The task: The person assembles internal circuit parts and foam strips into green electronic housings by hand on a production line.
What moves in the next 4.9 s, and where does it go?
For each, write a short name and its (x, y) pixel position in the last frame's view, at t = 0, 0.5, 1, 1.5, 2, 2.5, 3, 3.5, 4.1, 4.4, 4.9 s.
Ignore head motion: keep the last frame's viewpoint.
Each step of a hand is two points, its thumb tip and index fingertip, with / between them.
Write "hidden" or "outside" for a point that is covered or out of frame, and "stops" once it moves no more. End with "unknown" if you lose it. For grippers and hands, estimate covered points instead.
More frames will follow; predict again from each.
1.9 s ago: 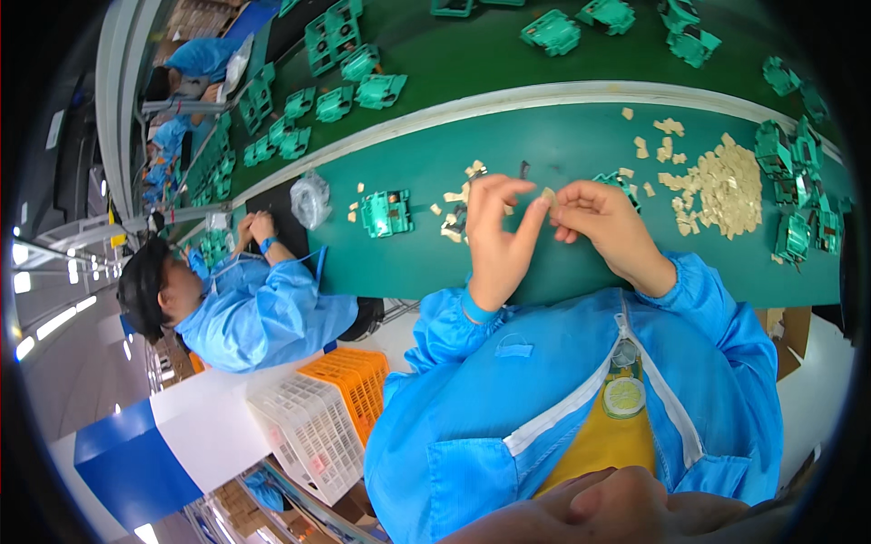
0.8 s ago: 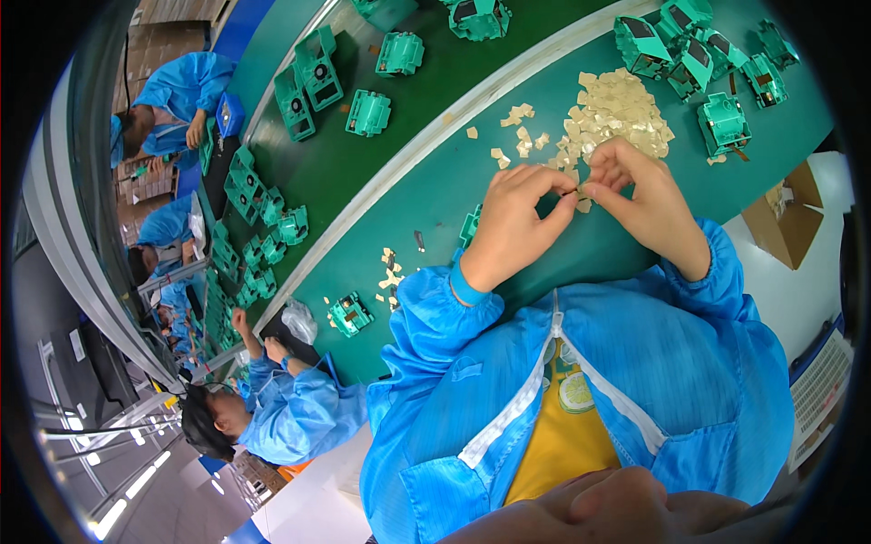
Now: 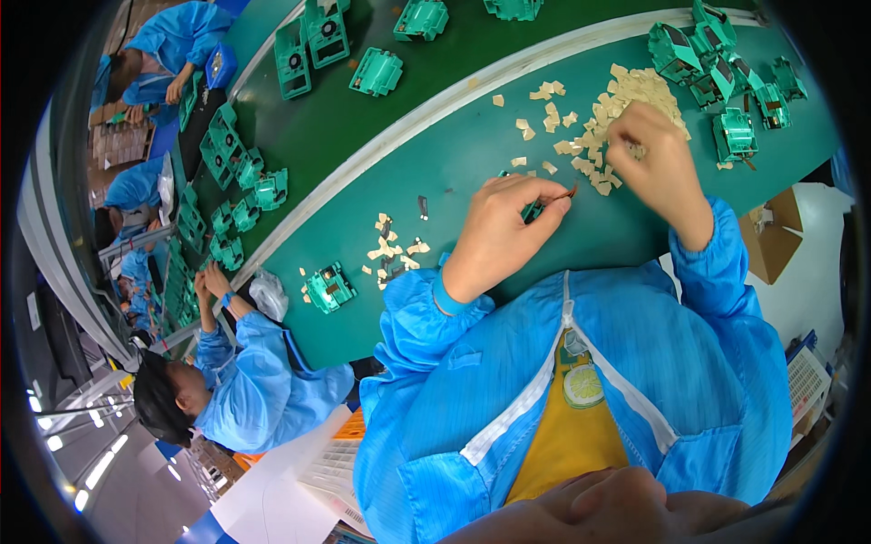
green plastic housing: (528, 207) (511, 205) (509, 219) (494, 212) (501, 207) (491, 213) (497, 213) (496, 212) (494, 211) (495, 208) (503, 212)
black flexible circuit strip: (568, 194) (557, 194) (547, 194) (536, 193) (552, 167) (544, 169) (574, 188) (560, 220) (559, 221) (560, 221) (546, 233)
left hand: (562, 207)/(560, 194) (515, 197)/(500, 180) (539, 219)/(516, 187) (521, 209)/(515, 202) (526, 229)/(511, 175) (508, 215)/(485, 188) (530, 250)/(516, 198) (530, 243)/(512, 191) (532, 242)/(511, 193) (534, 240)/(514, 195) (540, 251)/(510, 197)
right hand: (613, 146)/(615, 142) (594, 160)/(591, 146) (534, 217)/(519, 189) (534, 201)/(526, 188) (549, 171)/(549, 172) (549, 181)/(544, 178) (573, 190)/(571, 187) (555, 228)/(559, 223) (551, 230)/(558, 227) (553, 228)/(560, 226) (553, 222)/(561, 219)

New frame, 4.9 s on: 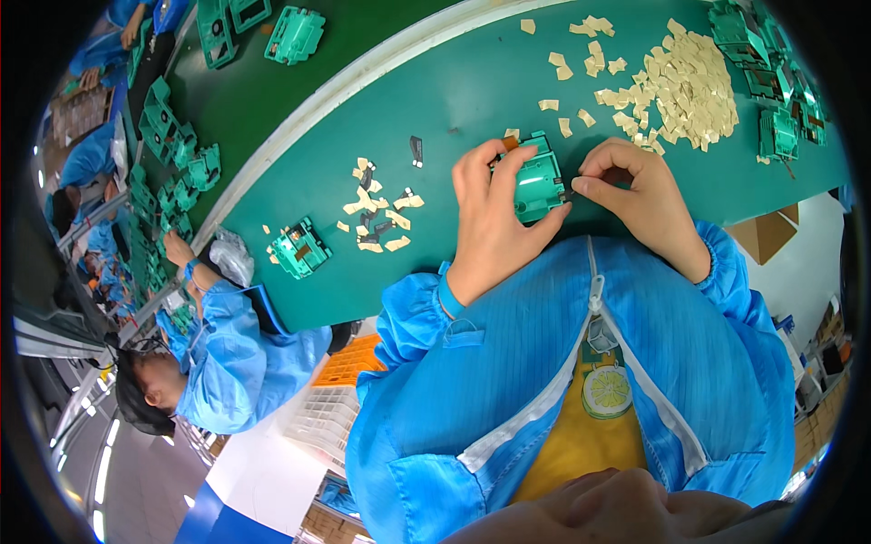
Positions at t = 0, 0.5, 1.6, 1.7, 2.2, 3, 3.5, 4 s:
green plastic housing: (536, 178) (557, 183) (503, 167) (536, 1) outside stops
green plastic housing: hidden hidden outside outside (479, 10) (543, 153) (535, 111) (522, 82)
green plastic housing: hidden hidden hidden hidden hidden (632, 184) (745, 181) (747, 164)
left hand: (557, 211)/(530, 147) (546, 222)/(533, 152) (542, 193)/(516, 133) (511, 185)/(483, 139) (448, 187)/(435, 166) (538, 200)/(512, 123) (511, 119)/(497, 89) (464, 138)/(427, 111)
right hand: (579, 182)/(587, 178) (574, 202)/(583, 199) (567, 126)/(563, 83) outside outside (610, 166)/(566, 110) (746, 149)/(735, 147) (770, 121)/(766, 108)

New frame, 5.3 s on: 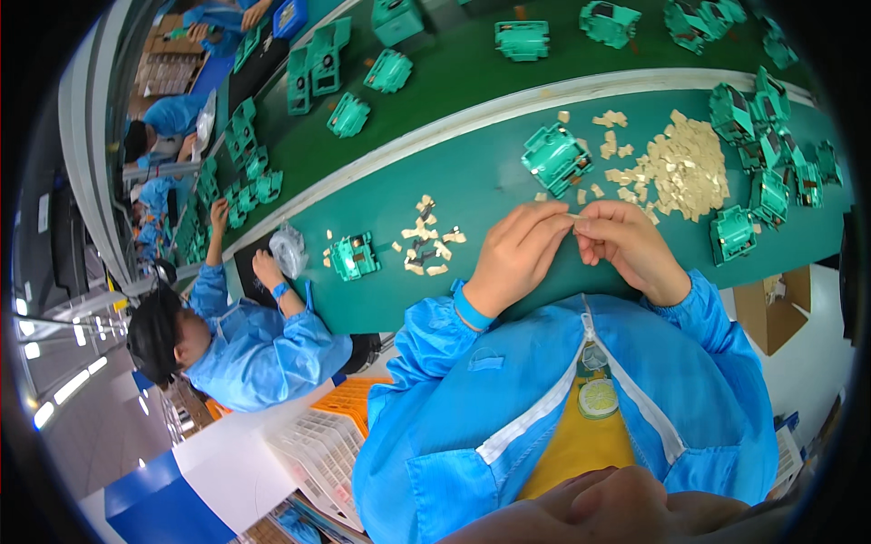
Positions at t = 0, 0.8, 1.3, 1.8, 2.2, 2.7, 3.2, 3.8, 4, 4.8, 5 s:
green plastic housing: (608, 22) (608, 22) (608, 22) (608, 22) (608, 22) (608, 22) (608, 22) (608, 22) (608, 22) (539, 247) (521, 221)
black flexible circuit strip: (573, 219) (643, 208) (671, 195) (657, 199) (644, 205) (629, 186) (630, 189) (590, 177) (576, 173) (590, 213) (593, 222)
left hand: (563, 230)/(569, 220) (630, 216)/(640, 204) (629, 177)/(632, 169) (647, 206)/(655, 193) (634, 209)/(639, 201) (625, 200)/(627, 191) (620, 199)/(624, 194) (576, 185)/(580, 181) (566, 190)/(569, 185) (501, 270)/(499, 255) (529, 267)/(536, 243)
right hand: (582, 221)/(578, 234) (650, 219)/(645, 216) (682, 213)/(677, 207) (675, 205)/(676, 194) (654, 214)/(654, 204) (667, 187)/(670, 178) (670, 168)/(673, 170) (633, 158)/(645, 170) (577, 166)/(596, 183) (563, 238)/(503, 201) (569, 209)/(550, 178)

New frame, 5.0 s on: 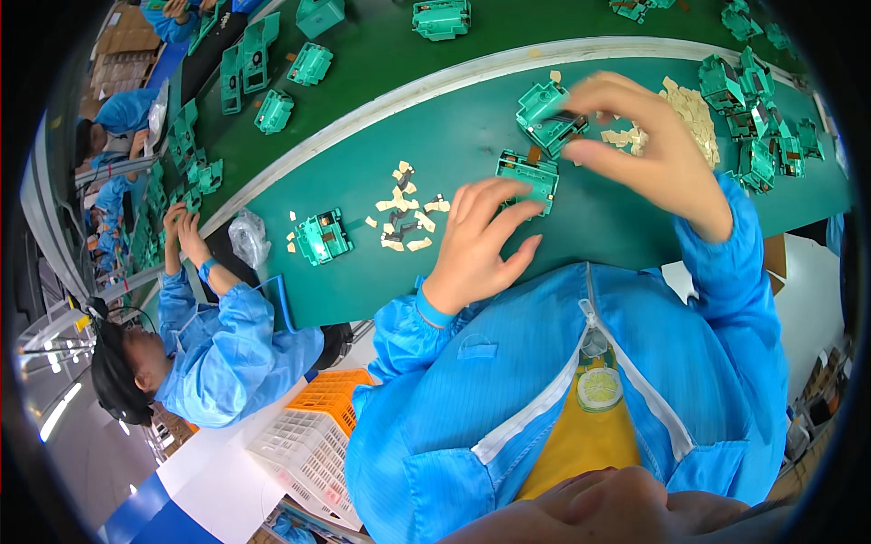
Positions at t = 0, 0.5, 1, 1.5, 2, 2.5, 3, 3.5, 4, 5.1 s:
green plastic housing: (527, 181) (550, 209) (558, 212) (558, 209) (557, 208) (551, 211) (552, 207) (546, 205) (547, 203) (448, 9)
black flexible circuit strip: (594, 186) (598, 208) (591, 213) (590, 212) (588, 211) (572, 219) (561, 220) (551, 220) (550, 221) hidden
left hand: (528, 236)/(538, 207) (559, 234)/(560, 175) (561, 231)/(558, 179) (560, 227)/(559, 178) (561, 227)/(559, 180) (567, 236)/(556, 180) (553, 244)/(552, 187) (538, 238)/(540, 186) (536, 238)/(538, 185) (427, 215)/(414, 207)
right hand: (582, 168)/(562, 133) (589, 214)/(603, 216) (582, 218)/(594, 220) (581, 217)/(589, 218) (582, 218)/(594, 219) (585, 213)/(593, 212) (577, 226)/(586, 228) (568, 229)/(577, 229) (564, 228)/(581, 228) (505, 25)/(504, 6)

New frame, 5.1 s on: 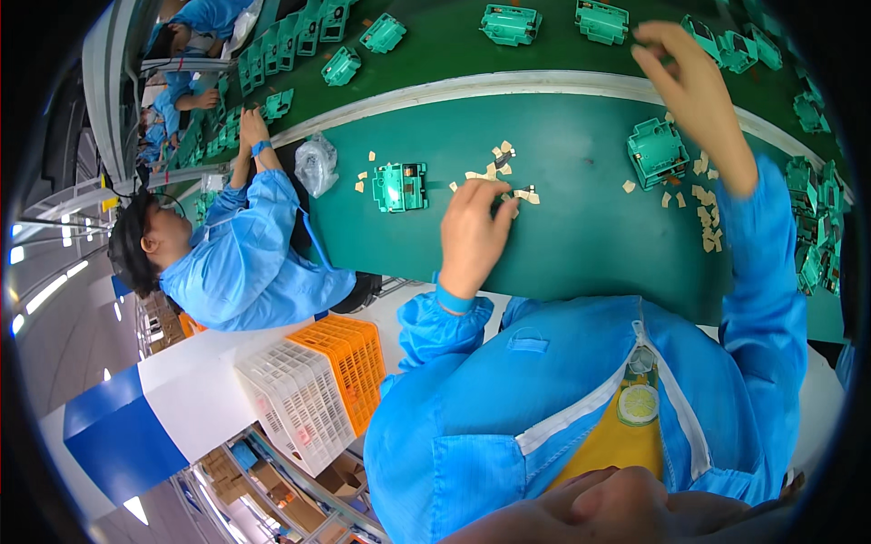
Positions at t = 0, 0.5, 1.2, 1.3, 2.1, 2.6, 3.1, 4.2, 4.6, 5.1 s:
green plastic housing: (700, 38) (700, 38) (700, 38) (700, 38) (700, 38) (700, 38) (700, 38) (700, 38) (633, 23) (624, 240)
black flexible circuit strip: hidden (513, 191) (622, 222) (639, 233) (701, 241) (725, 237) (714, 237) (661, 180) (627, 166) (583, 150)
left hand: (509, 201)/(498, 189) (506, 201)/(501, 197) (613, 230)/(618, 209) (635, 237)/(643, 218) (685, 231)/(688, 226) (718, 238)/(722, 229) (701, 239)/(706, 230) (644, 194)/(655, 192) (599, 172)/(598, 159) (590, 251)/(602, 226)
right hand: (640, 55)/(643, 36) (555, 211)/(557, 205) (624, 230)/(619, 229) (644, 239)/(637, 237) (715, 260)/(713, 254) (735, 245)/(738, 234) (719, 251)/(723, 241) (668, 184)/(680, 203) (621, 27)/outside (632, 215)/(606, 161)

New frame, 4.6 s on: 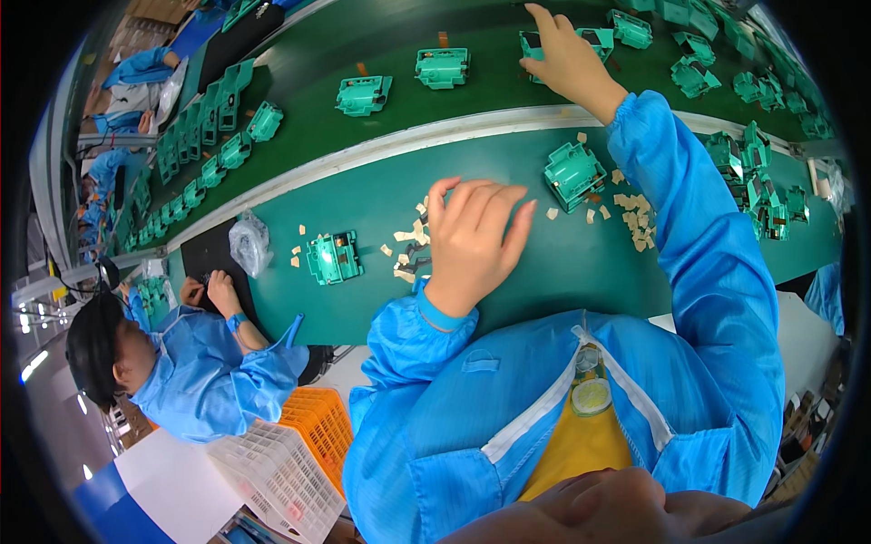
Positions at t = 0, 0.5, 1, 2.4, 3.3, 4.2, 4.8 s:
green plastic housing: (535, 52) (554, 262) (561, 254) (563, 253) (573, 254) (568, 255) (580, 262)
black flexible circuit strip: (547, 193) (503, 189) (598, 262) (594, 264) (586, 270) (573, 273) (581, 282)
left hand: (522, 206)/(519, 195) (529, 280)/(535, 255) (570, 282)/(577, 232) (566, 274)/(573, 234) (563, 288)/(565, 236) (563, 288)/(555, 240) (561, 290)/(569, 236)
right hand: (524, 57)/(529, 8) (561, 236)/(527, 193) (598, 267)/(598, 266) (588, 267)/(596, 270) (594, 273)/(595, 271) (587, 277)/(589, 277) (588, 269)/(599, 252)

